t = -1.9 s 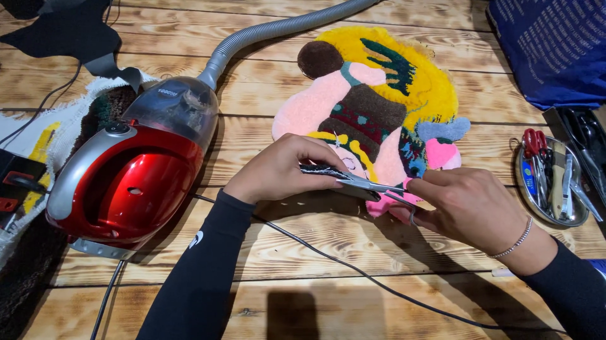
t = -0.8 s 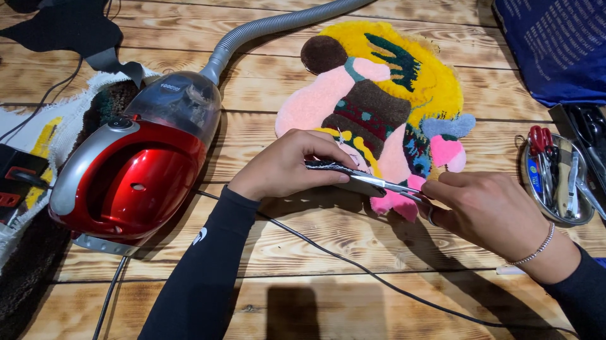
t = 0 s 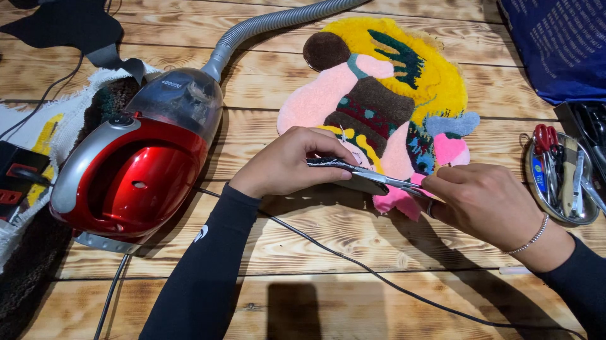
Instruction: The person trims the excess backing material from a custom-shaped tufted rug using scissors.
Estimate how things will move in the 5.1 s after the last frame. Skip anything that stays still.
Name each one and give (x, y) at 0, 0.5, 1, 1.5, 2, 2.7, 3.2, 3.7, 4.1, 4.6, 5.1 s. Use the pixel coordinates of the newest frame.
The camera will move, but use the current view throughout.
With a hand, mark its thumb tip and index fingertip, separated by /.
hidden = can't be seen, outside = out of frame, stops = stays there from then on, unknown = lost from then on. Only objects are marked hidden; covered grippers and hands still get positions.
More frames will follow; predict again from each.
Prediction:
right hand: (425, 211)/(421, 187) (421, 210)/(426, 192) (426, 215)/(432, 197) (426, 213)/(430, 195) (425, 215)/(427, 199) (419, 221)/(425, 199) (428, 212)/(431, 196) (423, 217)/(431, 197) stops

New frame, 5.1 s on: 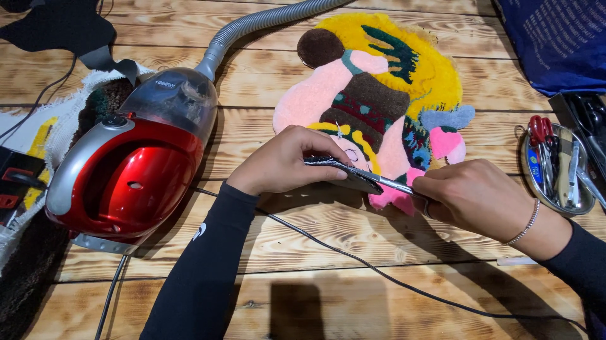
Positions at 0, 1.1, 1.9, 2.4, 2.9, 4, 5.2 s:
metal scissors: (388, 182) (392, 187) (391, 184) (394, 188) (396, 191) stops
right hand: (422, 210)/(425, 196) (410, 216)/(433, 200) (413, 216)/(426, 194) (429, 215)/(431, 203) (414, 217)/(416, 210) (416, 222)/(409, 208) (417, 220)/(414, 212)

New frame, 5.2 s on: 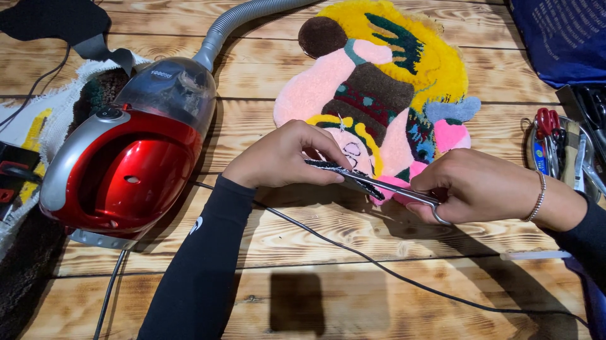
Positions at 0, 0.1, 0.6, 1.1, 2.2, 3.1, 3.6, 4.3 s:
metal scissors: (396, 189) (396, 189) (393, 186) (393, 186) (354, 122) (360, 114) (361, 120) (411, 196)
left hand: (338, 183)/(349, 169) (338, 183)/(349, 170) (339, 183)/(349, 170) (338, 182)/(348, 169) (337, 170)/(344, 140) (353, 176)/(345, 157) (350, 182)/(349, 168) (356, 185)/(365, 171)
right hand: (418, 217)/(415, 208) (420, 217)/(414, 208) (419, 210)/(407, 201) (417, 214)/(412, 202) (354, 158)/(357, 157) (359, 154)/(364, 155) (356, 163)/(356, 158) (434, 235)/(455, 218)

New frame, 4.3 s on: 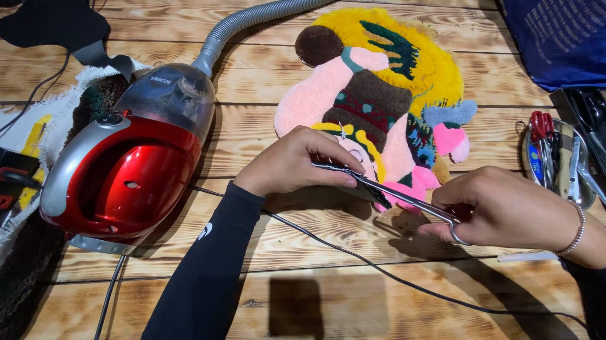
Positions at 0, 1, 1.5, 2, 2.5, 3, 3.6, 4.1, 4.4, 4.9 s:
metal scissors: (405, 197) (405, 200) (400, 197) (400, 198) (399, 198) (395, 196) stops
right hand: (428, 235)/(448, 218) (418, 238)/(449, 226) (418, 231)/(440, 223) (414, 238)/(444, 222) (414, 238)/(454, 221) (412, 229)/(426, 223) (405, 232)/(431, 219) (408, 225)/(422, 213) (408, 231)/(435, 217) (408, 230)/(431, 215)

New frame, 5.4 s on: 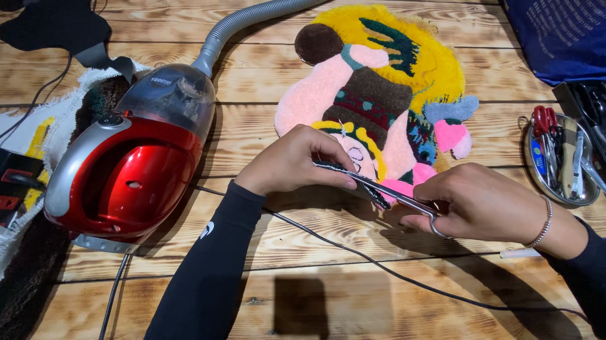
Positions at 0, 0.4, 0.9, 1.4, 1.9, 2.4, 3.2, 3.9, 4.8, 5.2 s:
metal scissors: (394, 194) (392, 192) (375, 148) (371, 135) (393, 120) (414, 191) (405, 186) stops
colorful tufted cartoon rug: (376, 101) (377, 102) (390, 108) (384, 105) (383, 99) (381, 99) stops
left hand: (349, 187)/(352, 174) (351, 188)/(351, 176) (359, 185)/(357, 148) (348, 178)/(351, 157) (353, 169)/(363, 150) (352, 174)/(361, 159) (351, 175)/(361, 161) (353, 175)/(358, 163) stops
right hand: (410, 228)/(433, 215) (404, 225)/(419, 212) (364, 185)/(359, 175) (361, 166)/(382, 178) (384, 148)/(389, 156) (425, 235)/(456, 208) (418, 226)/(443, 208) (416, 226)/(427, 212) (413, 225)/(435, 209) (420, 228)/(450, 212)

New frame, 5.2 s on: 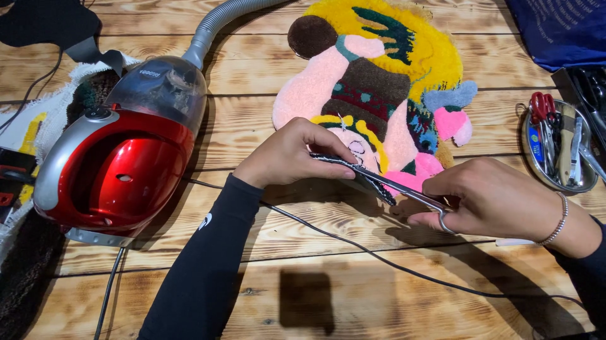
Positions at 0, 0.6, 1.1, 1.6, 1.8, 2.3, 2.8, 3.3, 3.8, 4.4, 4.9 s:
right hand: (417, 226)/(447, 209) (409, 224)/(436, 205) (414, 224)/(441, 205) (415, 224)/(443, 205) (411, 224)/(437, 205) (406, 220)/(425, 204) (408, 225)/(438, 204) (416, 231)/(448, 207) (416, 217)/(440, 203) (412, 224)/(441, 204) (414, 220)/(434, 200)

